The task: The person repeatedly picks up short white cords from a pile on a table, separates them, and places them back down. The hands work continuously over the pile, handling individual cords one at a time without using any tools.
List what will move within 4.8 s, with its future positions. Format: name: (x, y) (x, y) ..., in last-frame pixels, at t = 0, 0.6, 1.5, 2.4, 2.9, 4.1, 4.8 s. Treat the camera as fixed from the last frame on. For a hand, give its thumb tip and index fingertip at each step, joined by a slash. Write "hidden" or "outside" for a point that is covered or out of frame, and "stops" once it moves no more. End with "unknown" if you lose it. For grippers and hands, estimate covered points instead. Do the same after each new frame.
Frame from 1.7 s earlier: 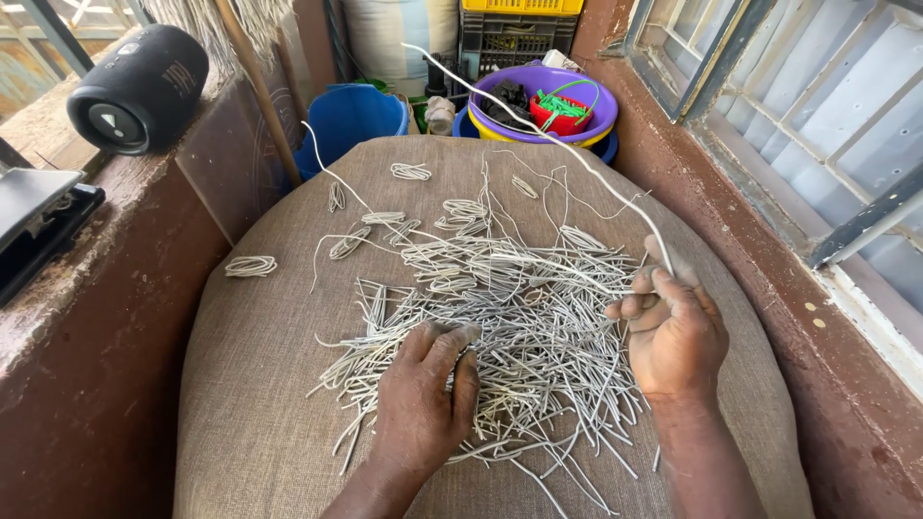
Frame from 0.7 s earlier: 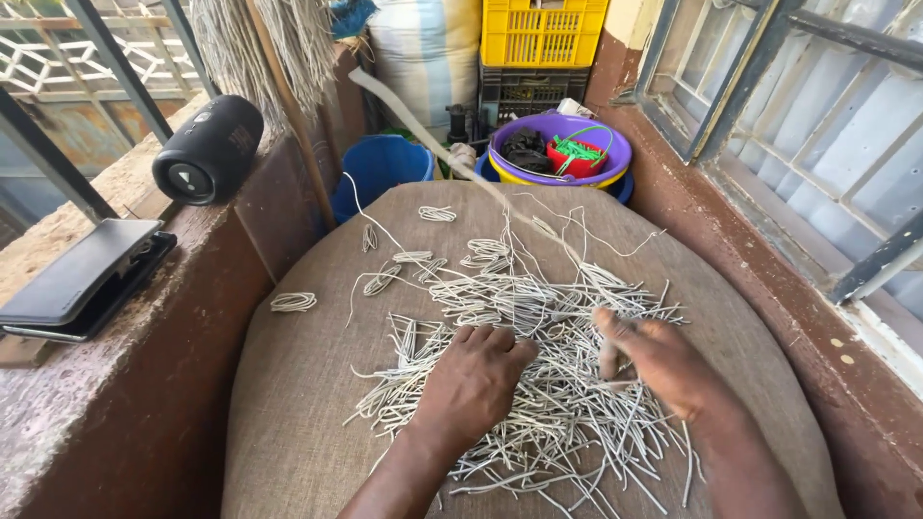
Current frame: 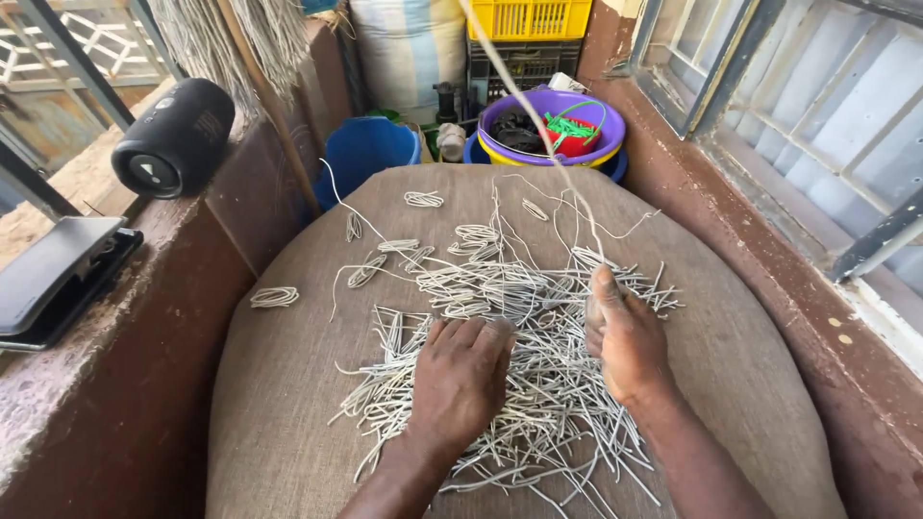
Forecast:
long white cord: (562, 173) (439, 250) (563, 206) (500, 228) (701, 227) (722, 252) (740, 251)
left hand: (513, 337)/(511, 334) (521, 362)/(525, 397) (471, 321)/(496, 319) (571, 415)/(555, 408) (595, 395)/(558, 398) (586, 394)/(565, 400) (595, 402)/(571, 400)
right hand: (605, 271)/(615, 322) (597, 285)/(608, 319) (588, 284)/(582, 336) (574, 316)/(551, 312) (690, 263)/(656, 266) (706, 268)/(679, 256) (722, 266)/(691, 257)

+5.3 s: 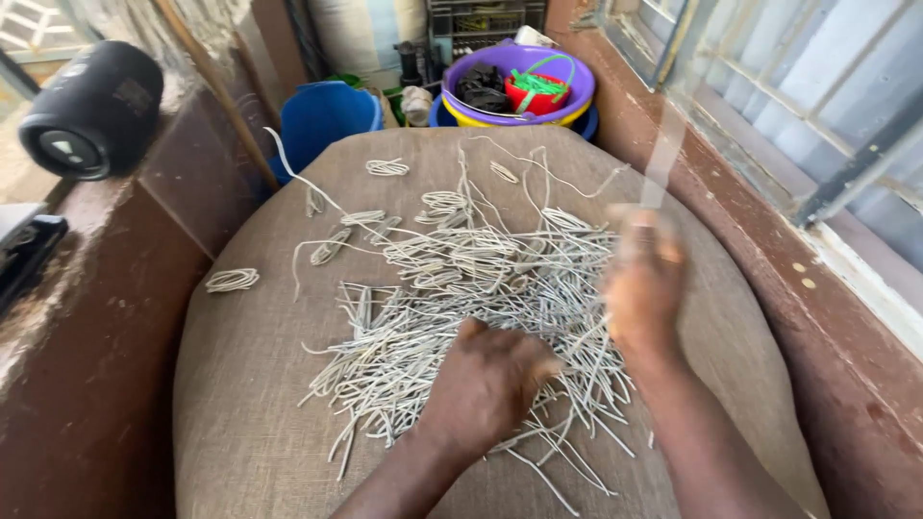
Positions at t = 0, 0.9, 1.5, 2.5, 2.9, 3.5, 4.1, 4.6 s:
long white cord: (649, 202) (508, 279) (642, 217) (641, 216) (642, 261) (561, 270) (474, 330) (523, 288)
left hand: (562, 375)/(544, 370) (600, 428)/(591, 412) (510, 333)/(512, 363) (530, 344)/(539, 300) (505, 341)/(509, 330) (383, 288)/(407, 293) (353, 278)/(379, 291) (378, 276)/(403, 278)
right hand: (641, 214)/(613, 214) (514, 276)/(485, 291) (632, 235)/(606, 226) (622, 236)/(602, 226) (672, 217)/(646, 204) (584, 265)/(580, 293) (489, 329)/(546, 363) (536, 287)/(605, 317)

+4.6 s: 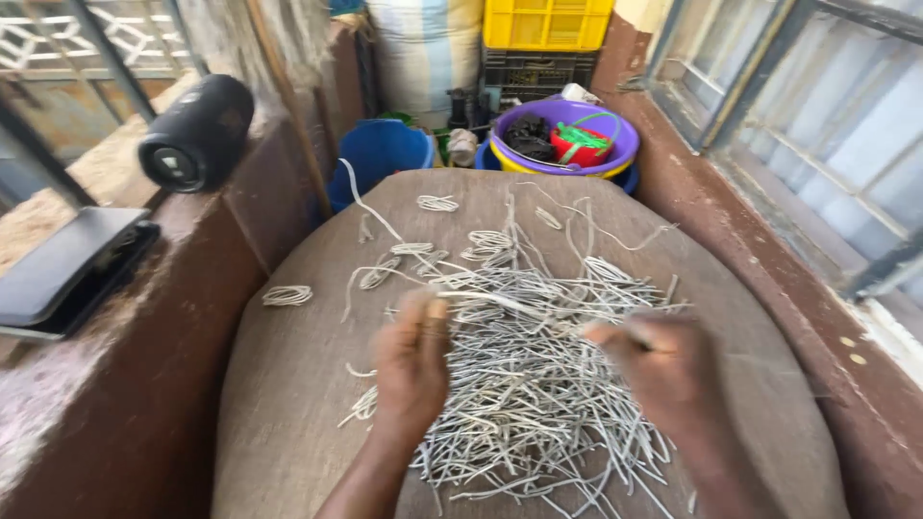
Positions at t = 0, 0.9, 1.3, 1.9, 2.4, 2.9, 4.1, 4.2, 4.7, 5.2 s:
long white cord: (577, 330) (528, 350) (629, 320) (662, 337) (665, 324) (736, 322) (612, 370) (613, 370) (611, 374) (616, 367)
left hand: (440, 305)/(461, 309) (428, 302)/(452, 289) (479, 332)/(493, 331) (528, 403)/(552, 405) (514, 361)/(525, 378) (529, 362)/(531, 319) (504, 356)/(534, 341) (502, 355)/(530, 331) (501, 352)/(537, 341) (498, 355)/(535, 341)
right hand: (587, 331)/(656, 367) (546, 349)/(604, 384) (647, 295)/(690, 361) (677, 285)/(680, 335) (694, 285)/(692, 327) (623, 303)/(656, 359) (560, 337)/(577, 400) (564, 337)/(578, 385) (558, 338)/(581, 394) (552, 337)/(576, 391)

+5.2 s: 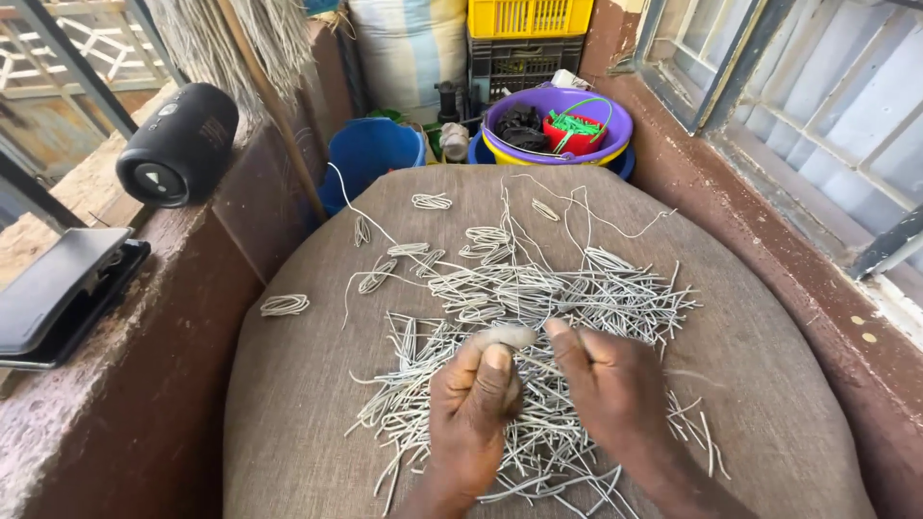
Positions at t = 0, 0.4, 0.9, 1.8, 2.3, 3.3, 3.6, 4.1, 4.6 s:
long white cord: (620, 360) (717, 327) (715, 316) (758, 310) (757, 344) (667, 335) (509, 360) (546, 353) (669, 358)
left hand: (498, 356)/(535, 339) (513, 384)/(540, 357) (521, 379)/(539, 363) (487, 354)/(484, 367) (498, 342)/(491, 321) (505, 351)/(502, 348) (457, 341)/(478, 325) (485, 353)/(513, 332) (509, 364)/(520, 330)
right hand: (554, 333)/(581, 386) (586, 318)/(649, 365) (574, 315)/(636, 360) (634, 292)/(677, 345) (619, 302)/(673, 358) (574, 347)/(612, 356) (522, 362)/(543, 416) (567, 353)/(557, 363) (589, 347)/(580, 340)

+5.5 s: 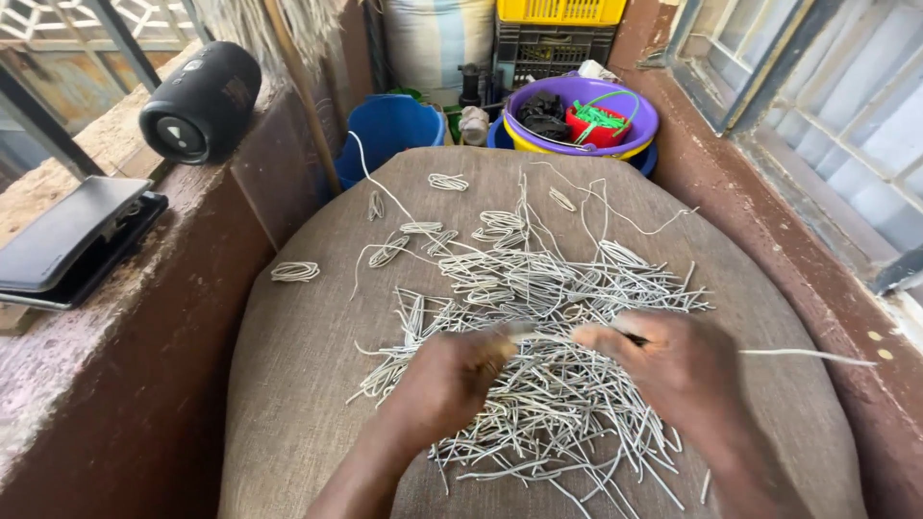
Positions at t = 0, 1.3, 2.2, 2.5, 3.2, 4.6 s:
long white cord: (738, 352) (686, 340) (576, 326) (594, 336) (576, 334) (577, 341)
left hand: (513, 350)/(522, 362) (532, 347)/(543, 333) (518, 342)/(536, 330) (524, 355)/(536, 326) (517, 345)/(518, 334) (516, 354)/(506, 365)
right hand: (578, 337)/(654, 362) (565, 347)/(555, 322) (583, 331)/(604, 364) (609, 335)/(638, 367) (585, 327)/(615, 360) (585, 335)/(584, 333)

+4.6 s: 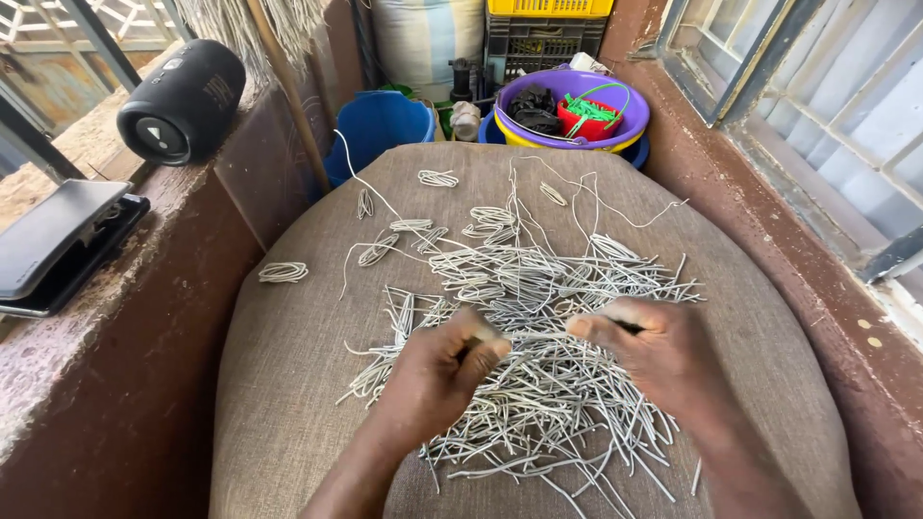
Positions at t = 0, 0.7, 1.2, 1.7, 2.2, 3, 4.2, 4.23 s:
long white cord: (565, 336) (571, 335) (586, 316) (565, 321) (518, 337) (522, 336) (534, 333) (532, 329)
left hand: (504, 351)/(494, 361) (512, 346)/(498, 362) (533, 347)/(524, 309) (510, 331)/(512, 331) (478, 320)/(498, 306) (489, 333)/(521, 325) (527, 341)/(522, 346) (525, 341)/(519, 350)
right hand: (574, 330)/(573, 328) (577, 327)/(585, 350) (583, 310)/(614, 344) (577, 323)/(617, 346) (538, 331)/(547, 386) (535, 344)/(544, 385) (548, 339)/(536, 325) (547, 338)/(537, 325)

